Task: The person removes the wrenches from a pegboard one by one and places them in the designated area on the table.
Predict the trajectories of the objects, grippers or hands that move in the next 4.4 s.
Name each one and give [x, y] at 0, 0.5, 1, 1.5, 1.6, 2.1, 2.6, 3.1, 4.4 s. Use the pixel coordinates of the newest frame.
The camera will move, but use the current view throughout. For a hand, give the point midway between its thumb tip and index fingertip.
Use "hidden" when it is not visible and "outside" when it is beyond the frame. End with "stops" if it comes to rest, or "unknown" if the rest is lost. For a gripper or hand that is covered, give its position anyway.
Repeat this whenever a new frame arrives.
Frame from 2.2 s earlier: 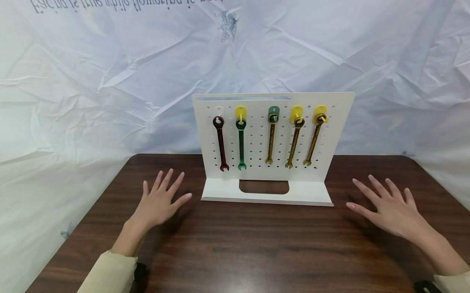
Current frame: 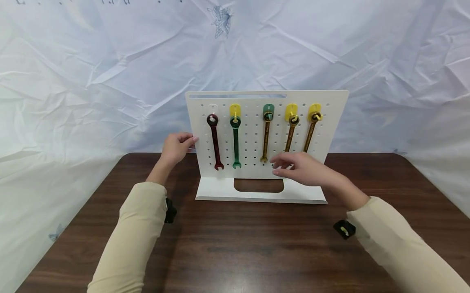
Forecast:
red wrench: [215, 143] [215, 143] [215, 143] [216, 143] [215, 142] [214, 149] [213, 153] [213, 150] [243, 209]
right hand: [274, 169] [235, 157] [217, 144] [215, 138] [214, 138] [212, 141] [211, 141] [213, 138] [245, 195]

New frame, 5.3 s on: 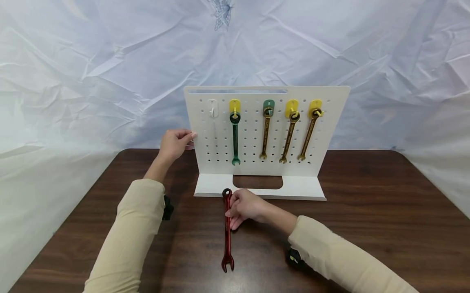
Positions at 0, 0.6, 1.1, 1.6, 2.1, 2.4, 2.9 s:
right hand: [228, 215] [226, 221] [226, 218] [225, 204] [230, 185] [233, 171] [240, 149]

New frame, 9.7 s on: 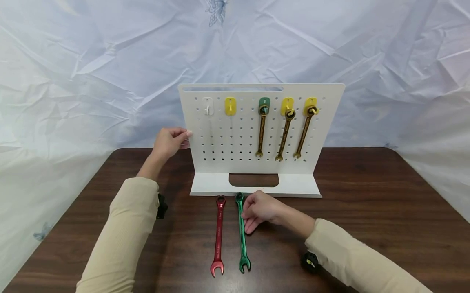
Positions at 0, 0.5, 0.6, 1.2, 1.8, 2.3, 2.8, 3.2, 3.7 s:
right hand: [244, 219] [244, 220] [244, 219] [246, 216] [247, 212] [252, 198] [256, 179] [260, 163] [265, 144]

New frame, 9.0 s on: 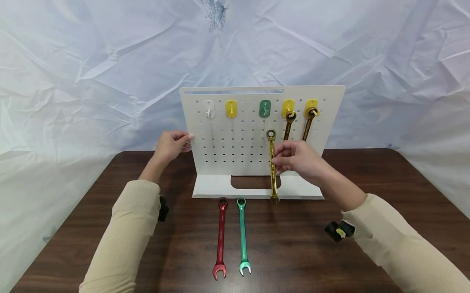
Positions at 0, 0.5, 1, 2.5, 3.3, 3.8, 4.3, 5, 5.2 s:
gold wrench: [272, 165] [273, 187] [271, 204] [262, 230] stops
right hand: [275, 160] [275, 179] [273, 196] [262, 222] [263, 224] [264, 219] [265, 215] [273, 194] [277, 185]

